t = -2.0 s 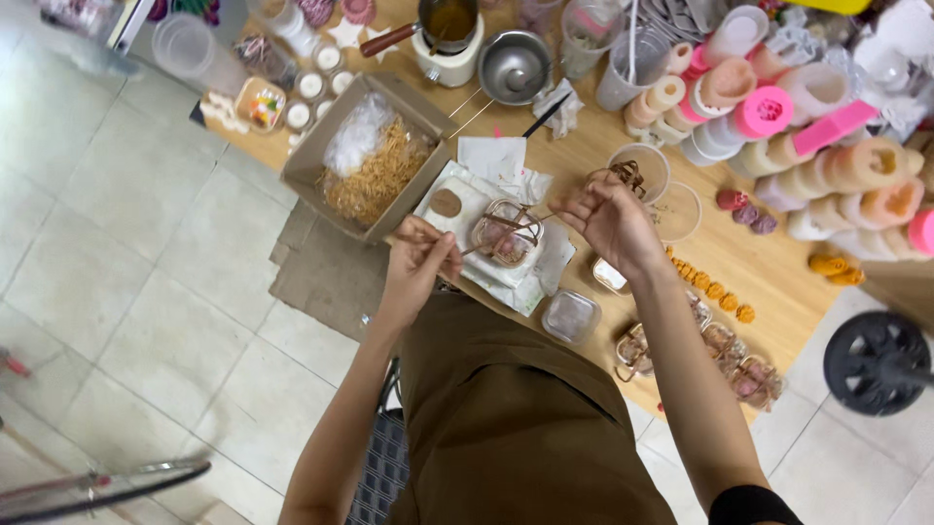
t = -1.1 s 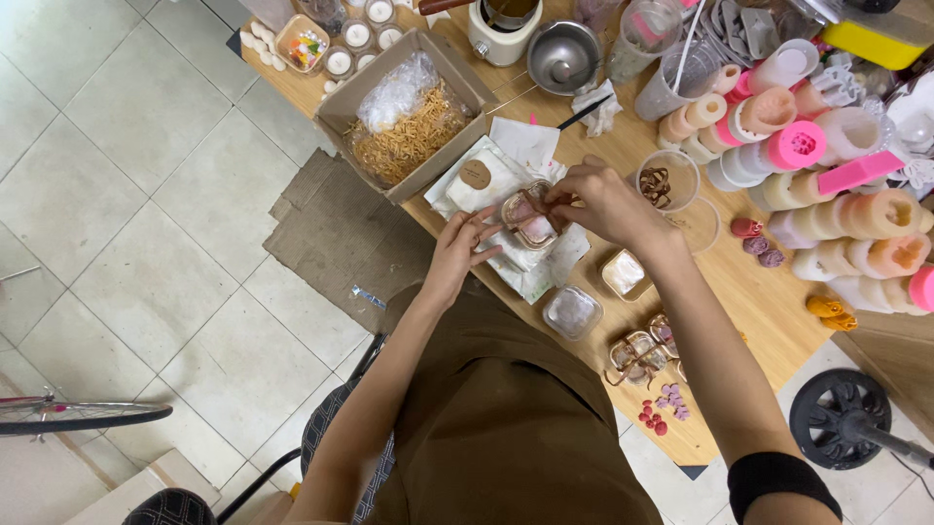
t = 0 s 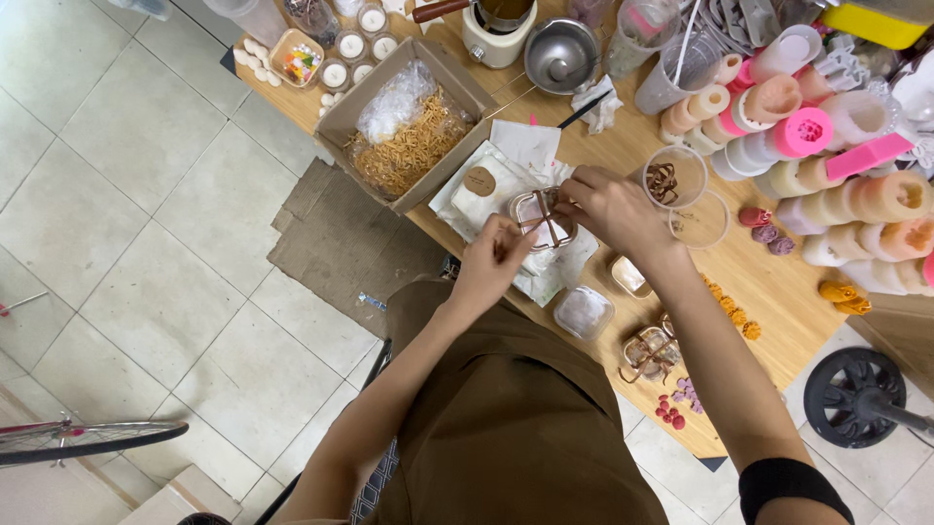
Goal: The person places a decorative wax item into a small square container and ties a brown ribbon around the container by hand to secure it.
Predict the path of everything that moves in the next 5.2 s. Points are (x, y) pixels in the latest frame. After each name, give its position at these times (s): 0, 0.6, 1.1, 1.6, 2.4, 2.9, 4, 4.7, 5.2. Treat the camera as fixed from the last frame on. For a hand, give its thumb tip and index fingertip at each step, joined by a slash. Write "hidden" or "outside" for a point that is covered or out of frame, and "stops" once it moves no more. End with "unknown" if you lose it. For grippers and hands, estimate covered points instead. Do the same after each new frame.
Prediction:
left hand: (529, 242)/(518, 241) (527, 231)/(520, 228) (517, 236)/(512, 233) (549, 213)/(552, 213) (542, 211)/(541, 199) (545, 213)/(552, 201) (555, 220)/(550, 211) (560, 230)/(562, 220) (557, 217)/(551, 211)

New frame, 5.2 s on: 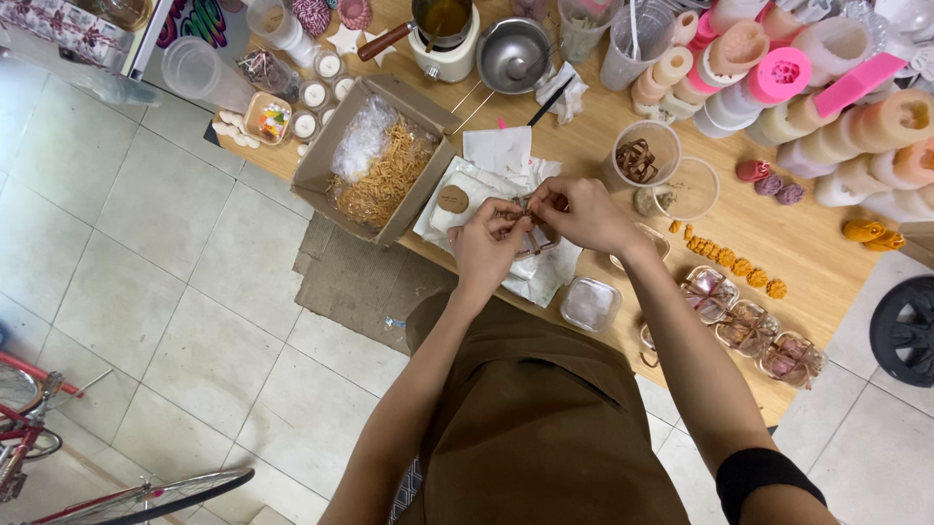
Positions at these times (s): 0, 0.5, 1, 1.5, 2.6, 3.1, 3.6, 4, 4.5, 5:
right hand: (535, 207)/(537, 205) (540, 213)/(539, 203) (548, 218)/(547, 216) (539, 235)/(531, 210) (541, 235)/(536, 219) (544, 231)/(549, 220) (540, 238)/(547, 227) (558, 214)/(552, 209) (548, 228)/(546, 220) (558, 227)/(548, 195)

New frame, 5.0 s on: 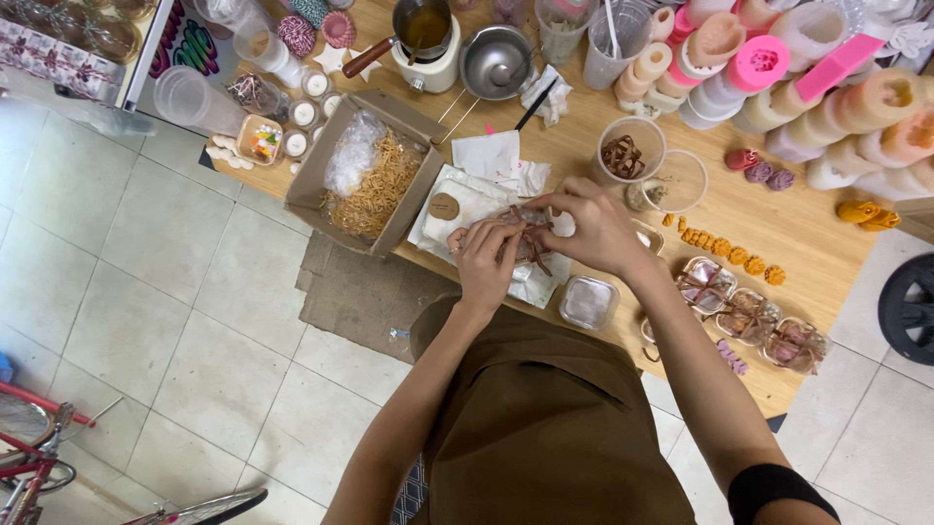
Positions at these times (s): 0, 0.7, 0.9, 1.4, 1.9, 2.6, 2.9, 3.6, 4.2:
brown ribbon: (527, 229) (528, 229) (526, 229) (522, 231) (513, 232) (515, 231) (515, 234) (523, 244) (518, 249)
left hand: (517, 234)/(518, 229) (509, 239)/(509, 228) (504, 244)/(503, 235) (486, 246)/(485, 245) (497, 259)/(474, 228) (520, 317)/(520, 307) (499, 296)/(488, 295) (524, 238)/(519, 202) (519, 242)/(514, 208)
right hand: (544, 235)/(532, 203) (542, 225)/(547, 215) (548, 224)/(553, 217) (551, 223)/(559, 221) (541, 227)/(544, 212) (548, 252)/(554, 228) (550, 254)/(559, 229) (562, 261)/(576, 246) (545, 270)/(560, 267)

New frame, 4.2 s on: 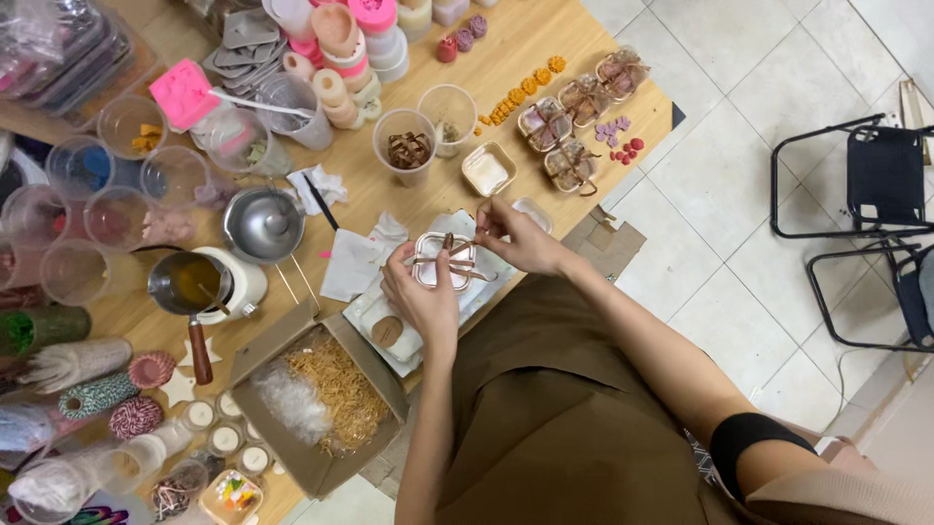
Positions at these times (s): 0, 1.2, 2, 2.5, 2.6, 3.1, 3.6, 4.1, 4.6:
small square container with clear lid and wax decoration: (445, 261) (483, 229) (571, 33) (576, 28) (587, 24) stops
brown ribbon: (451, 258) (490, 228) (570, 32) (576, 26) (587, 22) stops
open square kraft container: (487, 169) (487, 169) (487, 169) (487, 169) (487, 169) (479, 154) (487, 155) (419, 297) (409, 324)
left hand: (447, 254)/(413, 247) (437, 253)/(399, 247) (528, 166)/(485, 164) (533, 162)/(493, 161) (528, 169)/(489, 171) (503, 212)/(468, 221) (449, 305)/(416, 317) (330, 456)/(302, 463) (359, 376)/(330, 358)
right hand: (479, 240)/(480, 227) (498, 266)/(470, 175) (564, 63)/outside (566, 56)/outside (569, 26)/outside (503, 165)/(470, 121) (508, 175)/(476, 126) (454, 310)/(397, 268) (432, 318)/(366, 261)

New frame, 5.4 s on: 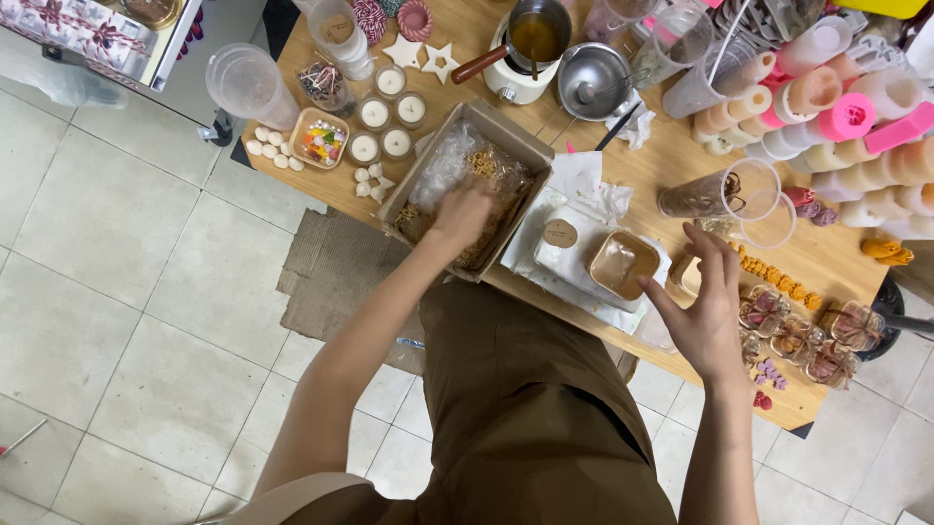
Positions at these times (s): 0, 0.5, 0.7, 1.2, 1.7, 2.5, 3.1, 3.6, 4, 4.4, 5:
open square kraft container: (623, 264) (623, 264) (625, 268) (626, 267) (606, 266) (618, 286) stops
bunch of tan shredded paper: hidden hidden hidden hidden (477, 172) (474, 177) (404, 186) (370, 217) (476, 183) (520, 200) (591, 271)
left hand: (465, 213)/(482, 210) (492, 218)/(519, 183) (490, 225)/(520, 181) (467, 180)/(486, 179) (455, 217)/(490, 179) (478, 174)/(496, 165) (372, 150)/(385, 128) (296, 158)/(332, 192) (413, 128)/(441, 142) (483, 176)/(514, 149) (592, 202)/(624, 173)
right hand: (640, 285)/(689, 227) (630, 281)/(658, 231) (626, 289)/(653, 239) (635, 283)/(650, 241) (574, 265)/(575, 228) (461, 219)/(459, 196) (475, 199)/(478, 180) (485, 222)/(468, 167) (509, 199)/(479, 193) (543, 178)/(513, 152) (581, 256)/(598, 204)

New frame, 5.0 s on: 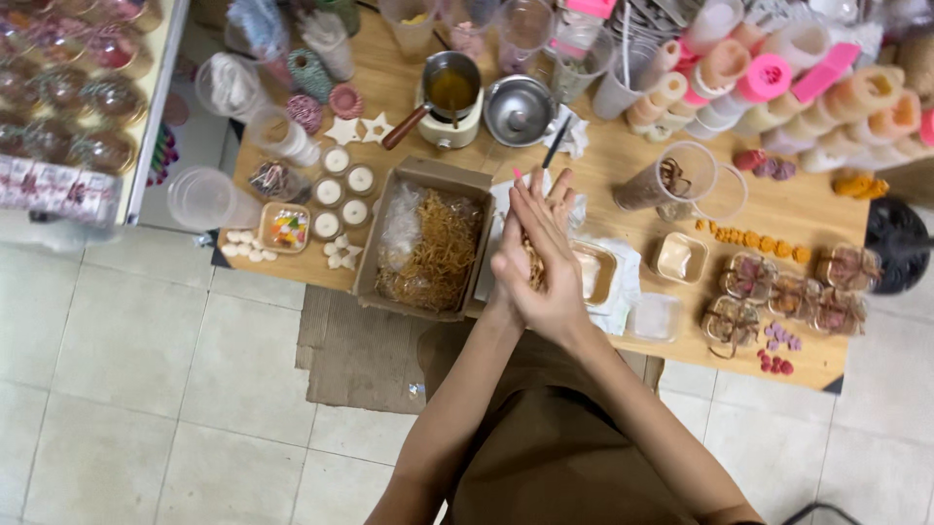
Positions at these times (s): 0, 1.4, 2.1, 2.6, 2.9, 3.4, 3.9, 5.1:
bunch of tan shredded paper: (533, 262) hidden hidden (613, 261) (618, 262) (604, 263) (601, 264) (593, 269)
left hand: (518, 201)/(544, 167) (613, 253)/(676, 248) (603, 251)/(636, 233) (582, 236)/(615, 217) (609, 252)/(571, 236) (607, 271)/(602, 253) (612, 273)/(585, 245) (568, 273)/(563, 247)
right hand: (513, 252)/(513, 201) (616, 302)/(607, 262) (635, 265)/(606, 238) (643, 272)/(630, 242) (636, 261)/(628, 251) (628, 273)/(616, 246) (634, 266)/(623, 238) (610, 271)/(617, 257)

